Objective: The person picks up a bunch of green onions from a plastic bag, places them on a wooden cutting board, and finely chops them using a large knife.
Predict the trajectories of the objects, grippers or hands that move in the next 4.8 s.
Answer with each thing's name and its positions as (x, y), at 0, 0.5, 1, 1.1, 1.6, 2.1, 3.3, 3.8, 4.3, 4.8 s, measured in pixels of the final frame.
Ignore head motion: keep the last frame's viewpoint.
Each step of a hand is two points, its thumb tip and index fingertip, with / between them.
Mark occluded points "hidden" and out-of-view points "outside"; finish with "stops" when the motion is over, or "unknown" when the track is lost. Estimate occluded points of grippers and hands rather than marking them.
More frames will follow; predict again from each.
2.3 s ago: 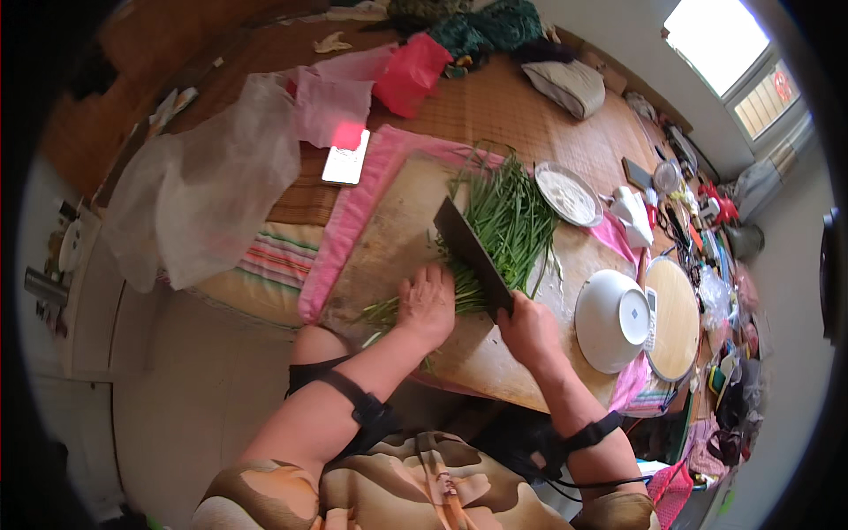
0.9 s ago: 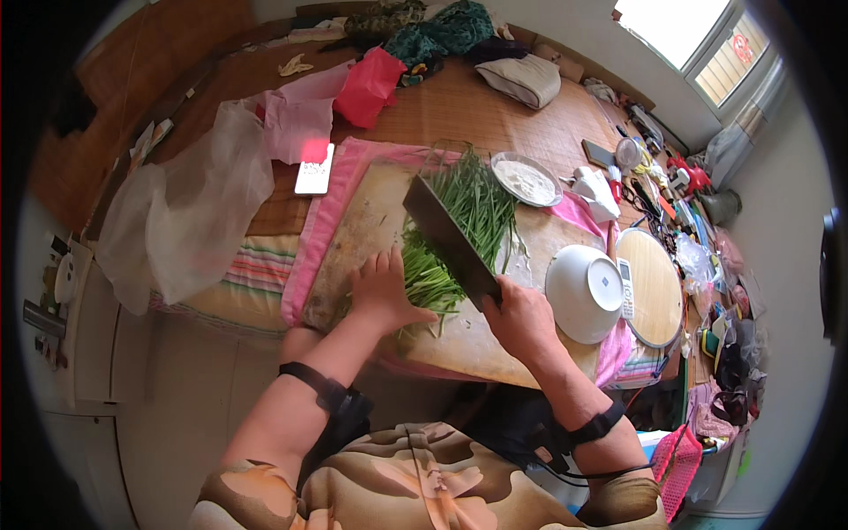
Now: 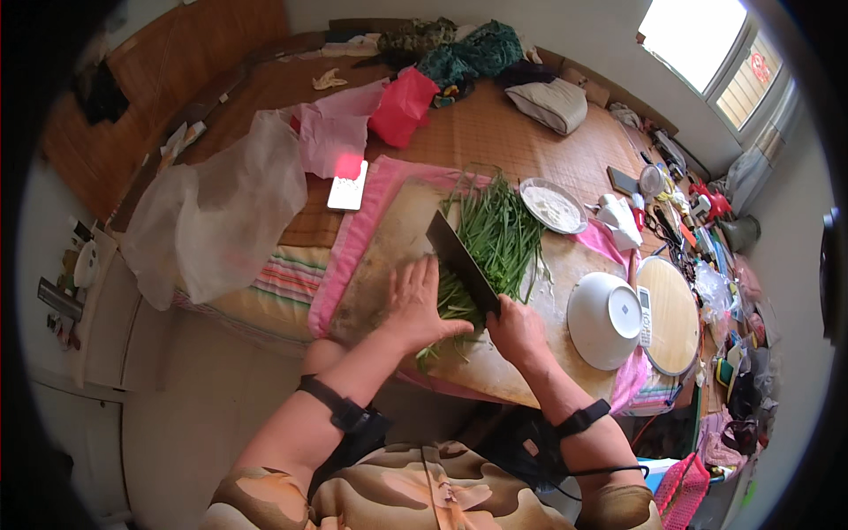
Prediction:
smartphone: (348, 184) (352, 185) (332, 241) (329, 256) (373, 256) (385, 255) (381, 252) (385, 255) (384, 252) (380, 262)
left hand: (457, 312)/(433, 257) (365, 212)/(334, 190) (336, 268)/(302, 233) (339, 281)/(302, 253) (371, 283)/(337, 241) (388, 284)/(360, 251) (391, 270)/(358, 240) (386, 291)/(351, 245) (394, 268)/(362, 240) (359, 282)/(343, 244)

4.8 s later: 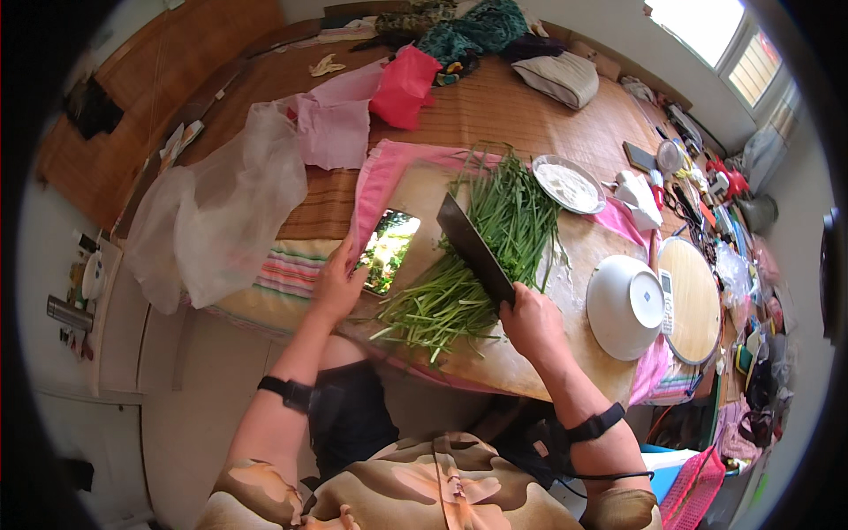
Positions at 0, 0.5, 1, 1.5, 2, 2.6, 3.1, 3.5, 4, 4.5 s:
left hand: (367, 271)/(349, 233) (374, 287)/(359, 244) (366, 302)/(367, 267) (373, 299)/(363, 245) (365, 291)/(361, 242) (358, 282)/(362, 231) (350, 300)/(366, 257) (353, 300)/(375, 266) (352, 294)/(366, 243) (358, 265)/(383, 219)

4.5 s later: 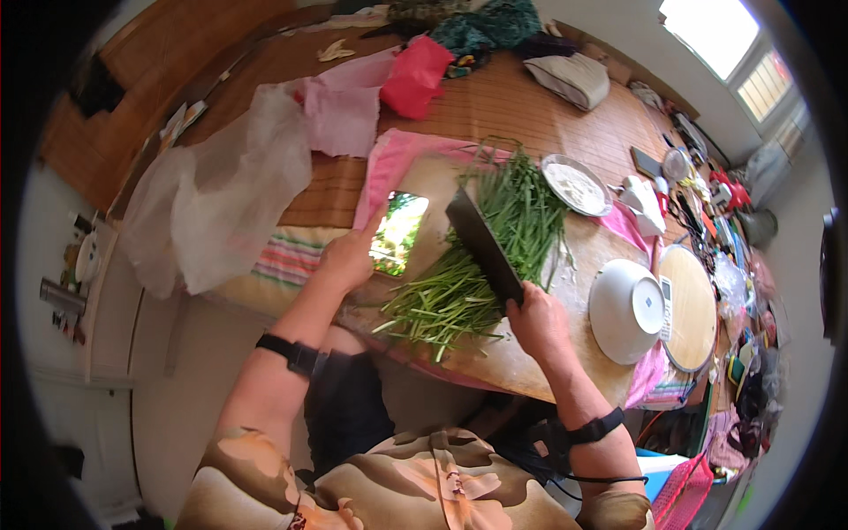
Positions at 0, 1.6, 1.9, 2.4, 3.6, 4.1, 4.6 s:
left hand: (358, 256)/(385, 210) (357, 266)/(392, 232) (352, 283)/(384, 254) (359, 283)/(393, 252) (343, 298)/(369, 256) stops

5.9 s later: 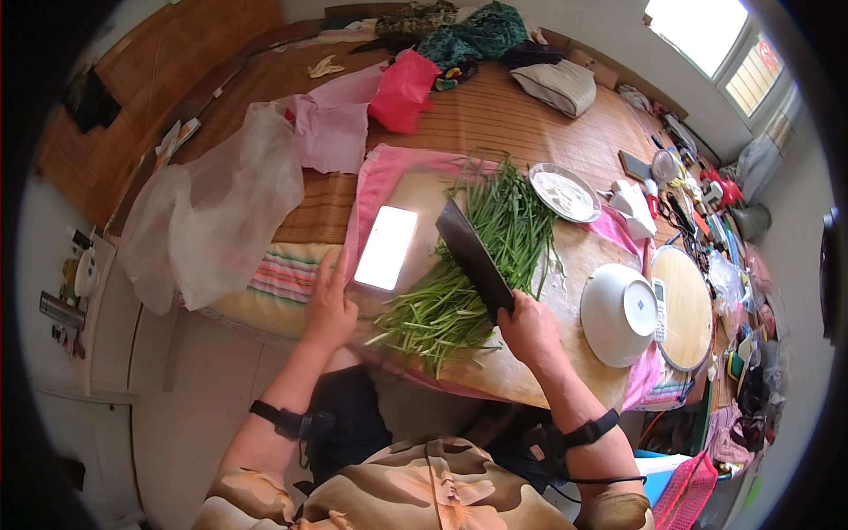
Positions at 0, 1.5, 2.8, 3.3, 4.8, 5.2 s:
large kitchen cleaver: (473, 257) (487, 260) (477, 267) (496, 279) (490, 283) (487, 265)
bunch of green onions: (478, 261) (493, 250) stops
left hand: (344, 296)/(346, 249) (473, 316)/(462, 261) (475, 330)/(454, 274) (473, 325)/(448, 266) (467, 331)/(452, 275) (476, 330)/(453, 267)
right hand: (503, 310)/(512, 308) (513, 310)/(520, 309) (514, 325)/(516, 324) (525, 334)/(533, 328) (522, 335)/(529, 335) (516, 318)/(520, 317)

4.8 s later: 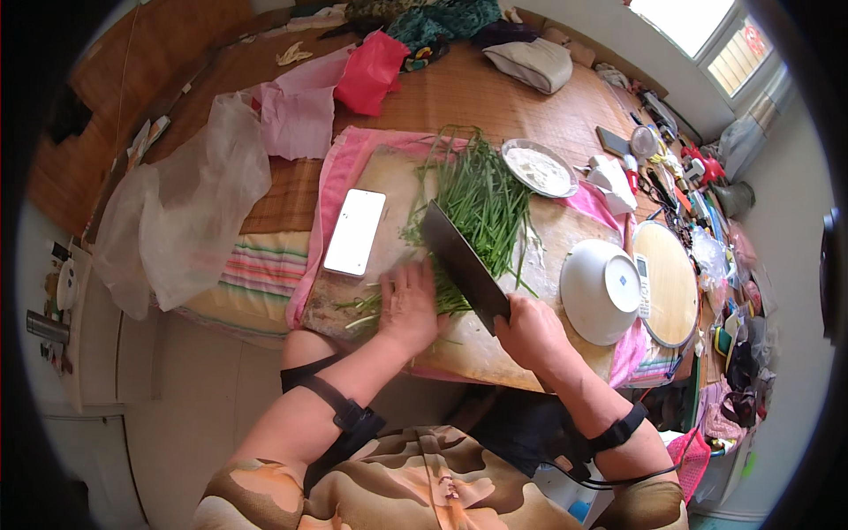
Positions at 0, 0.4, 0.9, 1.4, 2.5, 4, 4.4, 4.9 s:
large kitchen cleaver: (464, 262) (459, 244) (463, 264) (448, 247) stops
left hand: (444, 314)/(424, 256) (453, 312)/(425, 248) (446, 320)/(418, 251) (450, 316)/(428, 259) (327, 290)/(342, 264) (353, 260)/(323, 217) (381, 231)/(342, 189) (376, 229)/(344, 186)
right hand: (500, 316)/(507, 314) (492, 298)/(497, 296) (504, 319)/(508, 319) (484, 305)/(492, 303) stops

